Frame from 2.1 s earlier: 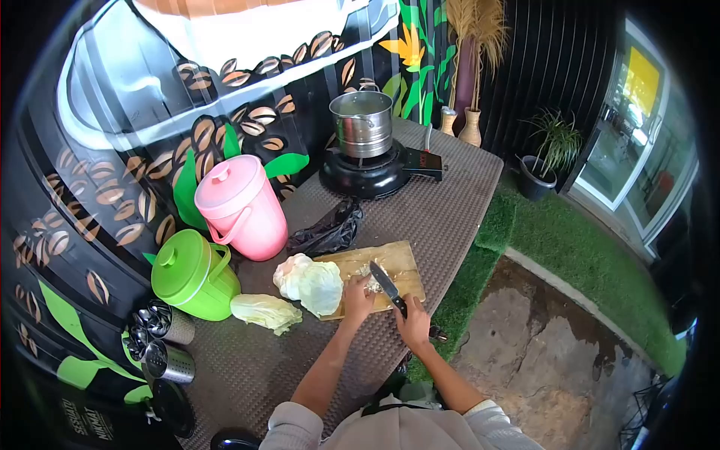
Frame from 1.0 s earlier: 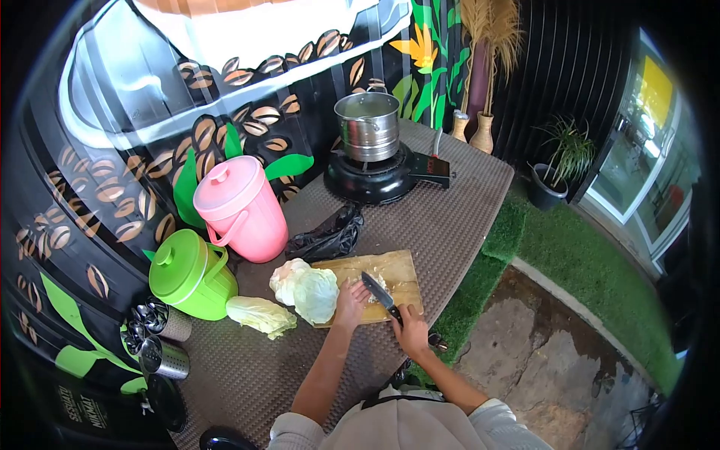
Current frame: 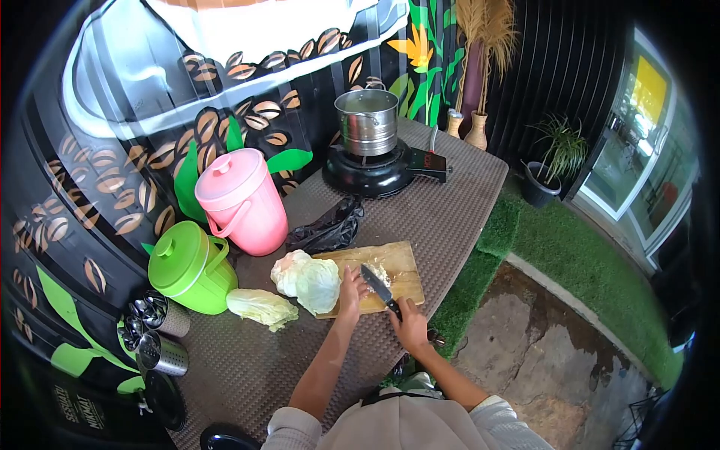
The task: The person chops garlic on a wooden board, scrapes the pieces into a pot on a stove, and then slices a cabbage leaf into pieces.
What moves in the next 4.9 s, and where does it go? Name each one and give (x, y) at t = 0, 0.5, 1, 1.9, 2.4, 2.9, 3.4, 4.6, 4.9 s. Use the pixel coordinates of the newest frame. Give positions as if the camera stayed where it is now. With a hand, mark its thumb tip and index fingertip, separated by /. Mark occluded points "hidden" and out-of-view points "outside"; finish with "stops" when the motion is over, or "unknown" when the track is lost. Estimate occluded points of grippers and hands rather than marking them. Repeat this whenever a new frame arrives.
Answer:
black-handled kitchen knife: (380, 289) (378, 291) (379, 289) (373, 286) (383, 278) (374, 283) (381, 281) (375, 284) (395, 276)
pale green cabbage leaf: (317, 285) (317, 285) (317, 285) (317, 285) (317, 285) (317, 285) (317, 285) (295, 272) (296, 271)
left hand: (345, 266)/(360, 268) (345, 263)/(355, 262) (340, 264)/(351, 264) (332, 266)/(364, 262) (347, 267)/(360, 263) (354, 268)/(368, 266) (360, 268)/(363, 267) (274, 270)/(273, 266) (304, 280)/(287, 269)

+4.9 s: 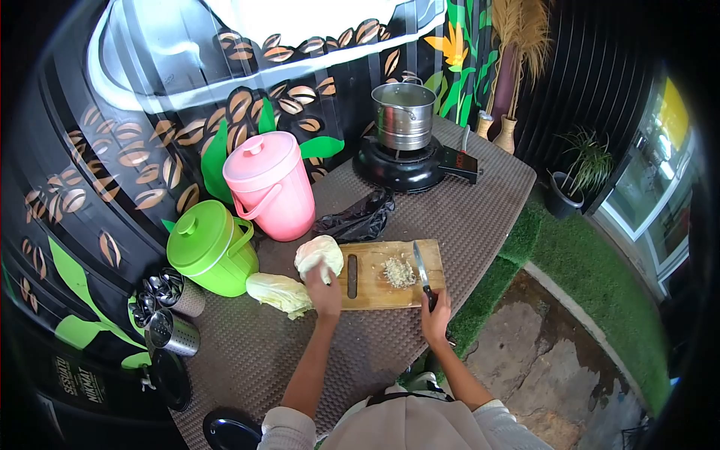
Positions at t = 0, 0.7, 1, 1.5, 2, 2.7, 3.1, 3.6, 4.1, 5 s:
black-handled kitchen knife: (423, 273) (443, 271) (454, 270) (466, 151) (448, 77) (389, 72) (392, 71) (404, 80) (409, 80) (413, 89)
wooden cutting board: (390, 273) (394, 281) (398, 281) (392, 180) (366, 94) (369, 88) (371, 84) (373, 82) (385, 69) (375, 65)
pile of chopped garlic: (398, 272) (398, 272) (413, 278) (408, 162) (387, 76) (398, 73) (399, 72) (418, 94) (415, 101) (415, 101)
left hand: (330, 270)/(314, 257) (358, 301)/(342, 286) (362, 291)/(352, 275) (347, 193)/(340, 169) (357, 86)/(344, 76) (379, 76)/(364, 65) (384, 73)/(369, 60) (393, 69)/(377, 57) (410, 59)/(396, 43) (403, 57)/(388, 41)
right hand: (425, 296)/(433, 294) (442, 283)/(451, 288) (455, 280)/(456, 288) (477, 165)/(471, 171) (457, 84)/(452, 92) (400, 87)/(405, 87) (396, 87)/(401, 82) (404, 95)/(407, 89) (411, 95)/(415, 88) (416, 102)/(418, 96)

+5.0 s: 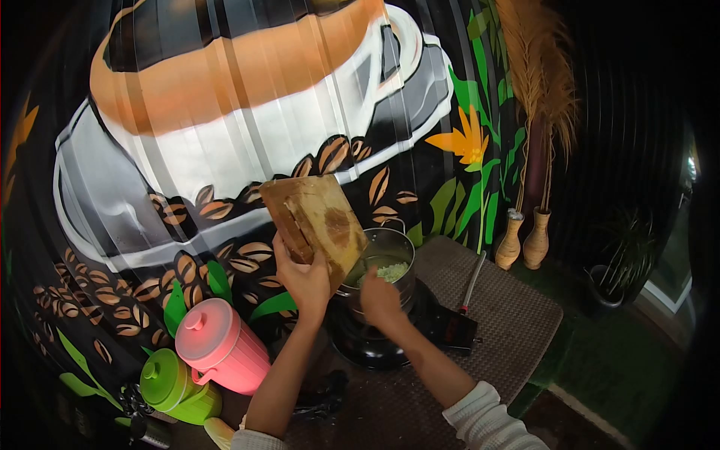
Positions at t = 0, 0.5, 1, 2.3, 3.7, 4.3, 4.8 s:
black-handled kitchen knife: (367, 268) (375, 248) (399, 275) (366, 272) (408, 357) outside outside
wooden cutting board: (316, 229) (300, 244) (302, 244) (308, 247) (325, 408) outside outside
left hand: (317, 248)/(291, 225) (282, 268)/(263, 248) (276, 269)/(258, 251) (298, 268)/(270, 248) (277, 440)/(262, 399) outside outside
right hand: (367, 289)/(374, 277) (382, 253)/(374, 264) (414, 282)/(407, 296) (378, 300)/(383, 287) (424, 380)/(413, 385) outside outside

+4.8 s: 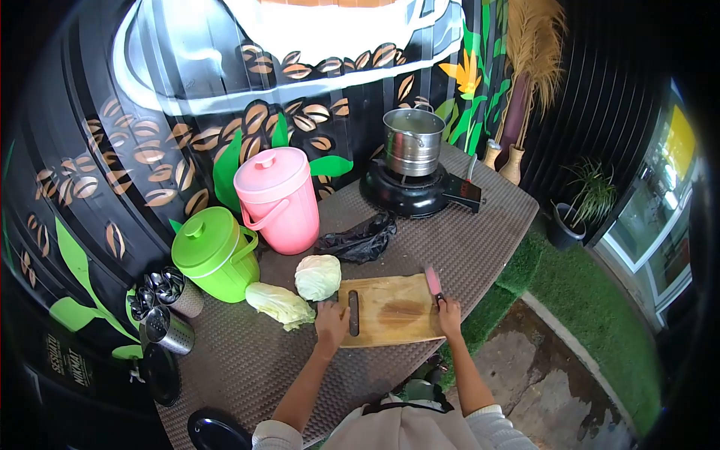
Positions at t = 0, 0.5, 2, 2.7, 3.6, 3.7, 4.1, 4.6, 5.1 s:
black-handled kitchen knife: (435, 289) (422, 303) (426, 314) (420, 321) (418, 320) (419, 317) stops
pale green cabbage leaf: (318, 277) (319, 273) (405, 302) stops
left hand: (348, 314)/(340, 306) (332, 287)/(327, 270) (400, 330)/(407, 326) (408, 324)/(410, 320) (410, 322)/(410, 320) (411, 319)/(410, 313) (411, 319)/(404, 295) (412, 317)/(403, 292) (412, 318)/(398, 291)
right hand: (441, 301)/(441, 302) (426, 322)/(435, 312) (428, 336)/(434, 332) (426, 342)/(429, 336) (425, 342)/(430, 342) (425, 339)/(431, 340) (422, 342)/(430, 338) (424, 342)/(427, 338) (423, 336)/(427, 333)

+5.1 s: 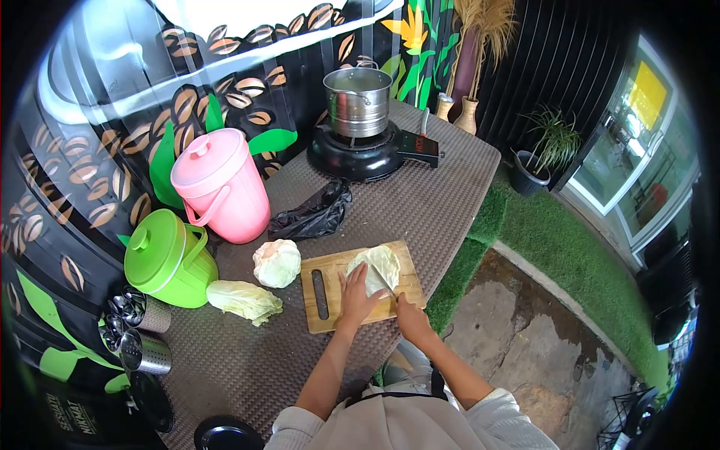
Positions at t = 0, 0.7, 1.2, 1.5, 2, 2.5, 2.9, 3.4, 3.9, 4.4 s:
black-handled kitchen knife: (387, 286) (385, 282) (391, 281) (387, 279) (372, 267) (386, 279) (416, 277) (392, 282) (378, 284) (419, 281)
cabbage leaf half: hidden hidden hidden hidden hidden (363, 285) (345, 278) (336, 258) (286, 265) (280, 265)
left hand: (384, 290)/(364, 264) (386, 291)/(366, 266) (377, 286)/(365, 265) (377, 285)/(361, 264) (377, 286)/(360, 263) (373, 290)/(354, 268) (383, 291)/(377, 272) (318, 256)/(314, 245) (267, 266)/(258, 254) (393, 281)/(392, 262)
right hand: (399, 308)/(403, 304) (395, 301)/(400, 297) (401, 299)/(408, 297) (397, 295)/(404, 292) (384, 281)/(388, 278) (404, 302)/(410, 300) (420, 296)/(422, 299) (401, 303)/(403, 309) (388, 307)/(392, 312) (423, 300)/(420, 304)

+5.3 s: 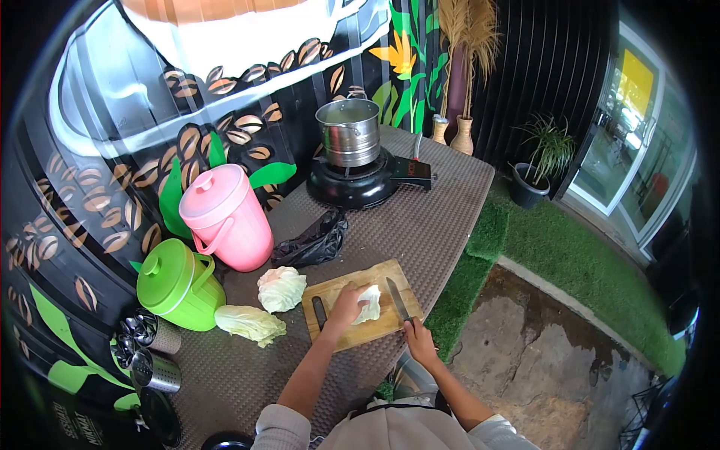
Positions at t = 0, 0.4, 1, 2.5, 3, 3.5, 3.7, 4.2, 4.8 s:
black-handled kitchen knife: (399, 304) (381, 306) (372, 307) (386, 310) (404, 304) (398, 305) (397, 308) (393, 305) (389, 306)
left hand: (371, 302)/(368, 283) (365, 304)/(364, 298) (363, 305)/(362, 301) (342, 305)/(340, 293) (375, 305)/(371, 292) (367, 298)/(357, 290) (374, 307)/(372, 296) (381, 302)/(382, 299) (380, 302)/(381, 299)
right hand: (408, 322)/(410, 327) (391, 326)/(396, 322) (385, 327)/(388, 322) (397, 328)/(402, 328) (409, 322)/(411, 329) (403, 324)/(407, 327) (402, 326)/(407, 327) (397, 324)/(405, 318) (395, 328)/(400, 321)

